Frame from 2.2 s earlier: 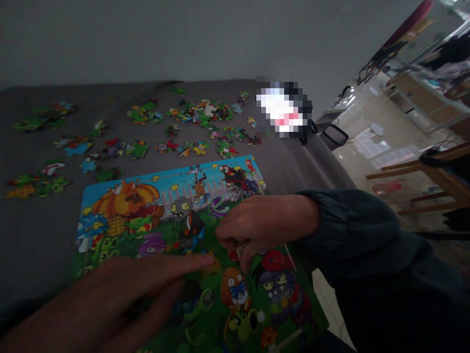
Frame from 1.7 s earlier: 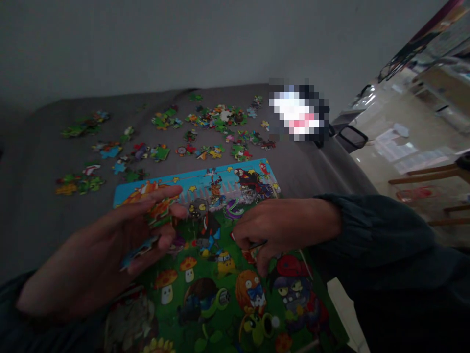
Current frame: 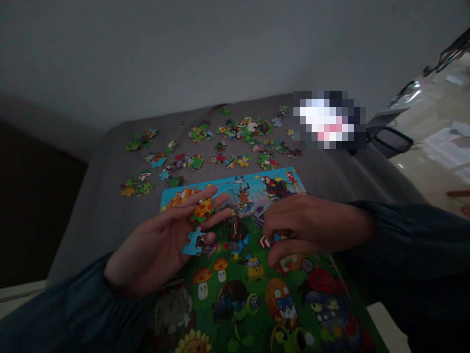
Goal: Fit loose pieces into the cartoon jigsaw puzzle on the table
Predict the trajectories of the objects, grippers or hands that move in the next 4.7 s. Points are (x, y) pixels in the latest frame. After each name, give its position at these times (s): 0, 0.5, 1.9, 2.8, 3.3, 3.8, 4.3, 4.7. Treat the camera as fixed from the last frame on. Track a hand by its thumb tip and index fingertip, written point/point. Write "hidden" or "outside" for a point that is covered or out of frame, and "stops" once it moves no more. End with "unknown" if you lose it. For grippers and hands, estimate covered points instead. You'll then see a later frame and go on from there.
orange and green puzzle piece: (203, 208) (190, 212) (209, 268) (207, 273) stops
sky-blue puzzle piece with cartoon detail: (194, 242) hidden hidden hidden hidden (187, 227) (198, 214) (244, 224)
left hand: (201, 205)/(215, 189) (190, 208)/(202, 200) (219, 269)/(226, 262) (207, 277)/(208, 264) (212, 285)/(199, 259) (190, 227)/(191, 191) (199, 210)/(195, 192) (233, 230)/(237, 226)
right hand: (268, 272)/(271, 247) (265, 213)/(280, 219) (264, 223)/(280, 227) (264, 226)/(281, 228) (264, 226)/(281, 228) (263, 226)/(279, 228) (264, 215)/(274, 221) (246, 237)/(231, 212)

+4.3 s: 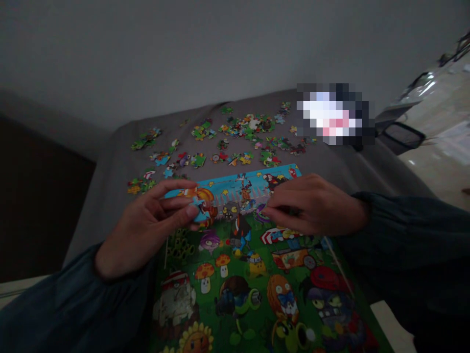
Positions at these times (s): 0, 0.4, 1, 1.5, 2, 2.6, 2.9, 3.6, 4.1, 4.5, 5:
sky-blue puzzle piece with cartoon detail: (200, 211) (244, 221) (260, 177) (247, 180) (246, 180) (243, 180) stops
sky-blue edge puzzle piece: (168, 173) (168, 173) (168, 173) (168, 173) (168, 173) (168, 173) (168, 173) (170, 171) (230, 245) (264, 173) (267, 171)
left hand: (200, 207)/(197, 189) (234, 226)/(238, 222) (205, 208)/(210, 200) (190, 211)/(199, 199) (193, 212)/(203, 201) (194, 211)/(205, 202) (171, 188)/(179, 180) (171, 175)/(168, 167) (223, 242)/(234, 220) (216, 227)/(227, 212) (205, 215)/(213, 202)
right hand: (264, 212)/(275, 218) (247, 234)/(232, 209) (256, 186)/(244, 177) (251, 176)/(254, 178) (250, 176)/(253, 176) (253, 191)/(246, 191) (254, 191)/(246, 189) (263, 187)/(254, 189) (247, 229)/(230, 205) (263, 179)/(256, 177) (268, 170)/(262, 171)

